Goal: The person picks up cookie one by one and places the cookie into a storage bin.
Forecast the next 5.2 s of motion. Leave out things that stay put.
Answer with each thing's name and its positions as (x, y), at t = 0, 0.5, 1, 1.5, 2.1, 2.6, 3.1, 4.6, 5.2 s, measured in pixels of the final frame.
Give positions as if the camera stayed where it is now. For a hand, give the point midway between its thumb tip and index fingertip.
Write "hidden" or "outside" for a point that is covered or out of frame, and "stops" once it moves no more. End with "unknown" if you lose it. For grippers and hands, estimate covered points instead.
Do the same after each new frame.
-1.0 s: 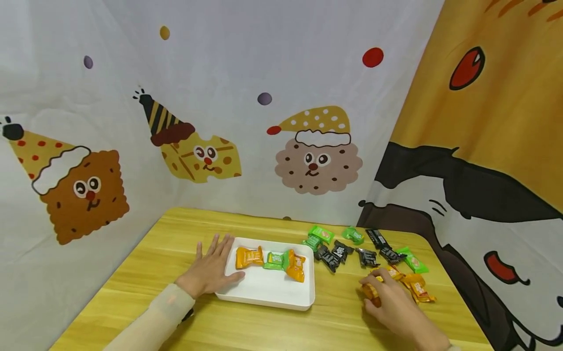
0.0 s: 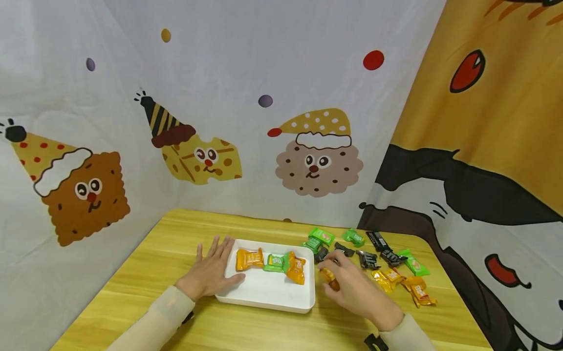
orange wrapped cookie: (329, 277) (314, 274) (298, 276) (281, 275) (261, 284) (252, 288) (256, 287) stops
right hand: (322, 278) (310, 277) (294, 279) (277, 282) (259, 290) (246, 293) (253, 290) (347, 267) (367, 263)

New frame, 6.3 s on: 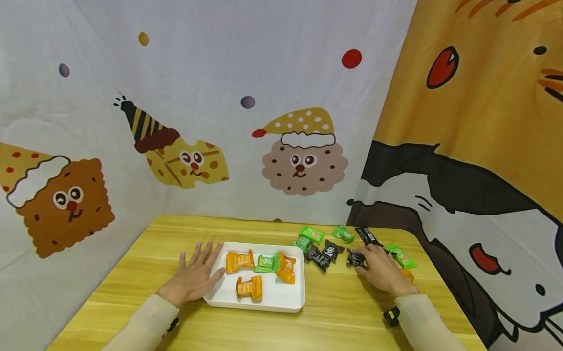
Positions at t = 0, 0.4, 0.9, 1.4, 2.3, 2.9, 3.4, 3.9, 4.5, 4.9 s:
black wrapped cookie: (356, 258) (355, 259) (354, 260) (351, 258) (334, 257) (317, 262) (300, 273) (291, 286) (287, 295) (287, 294)
right hand: (356, 261) (354, 261) (352, 261) (349, 258) (333, 258) (314, 262) (298, 274) (286, 288) (282, 298) (283, 291)

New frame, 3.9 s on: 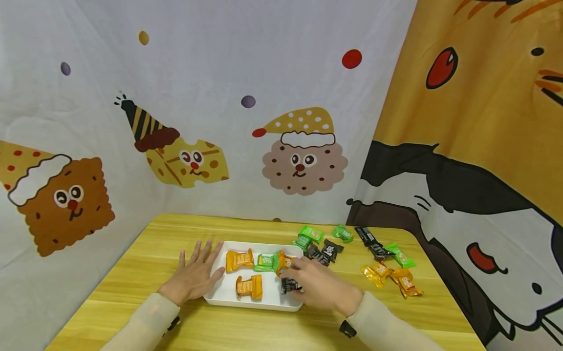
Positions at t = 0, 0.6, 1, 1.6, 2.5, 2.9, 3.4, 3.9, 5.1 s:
right hand: (286, 287) (282, 296) (283, 290) (302, 280) (342, 269) (356, 267) (368, 268) (368, 271) (368, 275)

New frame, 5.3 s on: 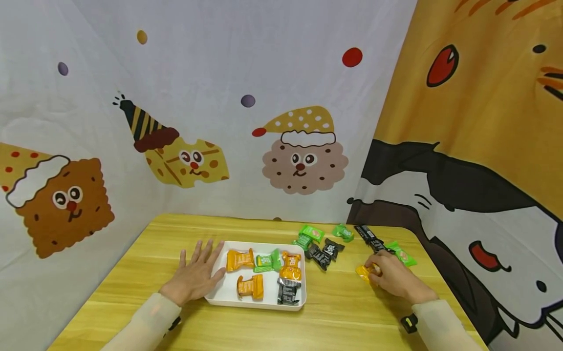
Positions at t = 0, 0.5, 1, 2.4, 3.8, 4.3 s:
yellow-orange wrapped cookie: (368, 272) (364, 275) (362, 276) (334, 267) (289, 263) (274, 275)
right hand: (369, 274) (366, 274) (364, 274) (336, 263) (290, 260) (273, 270)

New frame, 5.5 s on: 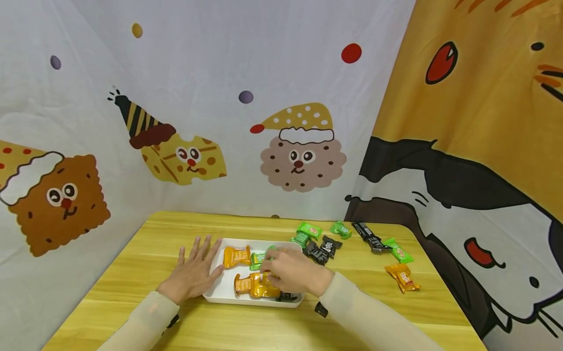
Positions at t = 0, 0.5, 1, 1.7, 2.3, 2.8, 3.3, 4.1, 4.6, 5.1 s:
orange wrapped cookie: (403, 278) (403, 278) (403, 278) (403, 278) (403, 278) (396, 273) (399, 274) (397, 276) (393, 275) (390, 273)
right hand: (266, 277) (281, 269) (313, 259) (355, 259) (382, 266) (390, 271) (395, 275) (396, 280) (395, 279) (394, 276)

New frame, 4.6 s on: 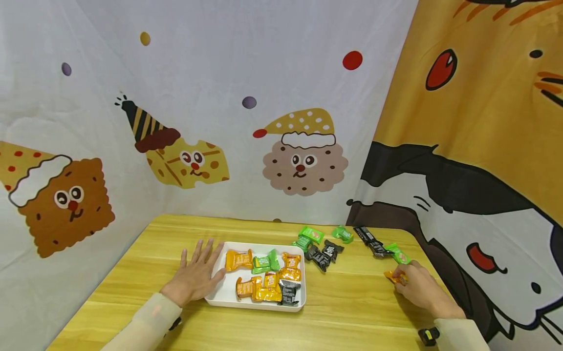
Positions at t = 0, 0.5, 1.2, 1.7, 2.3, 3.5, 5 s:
orange wrapped cookie: (394, 277) (391, 276) (383, 272) (373, 266) (344, 255) (277, 254) (226, 290)
right hand: (398, 284) (396, 281) (388, 277) (375, 271) (347, 262) (281, 263) (228, 297)

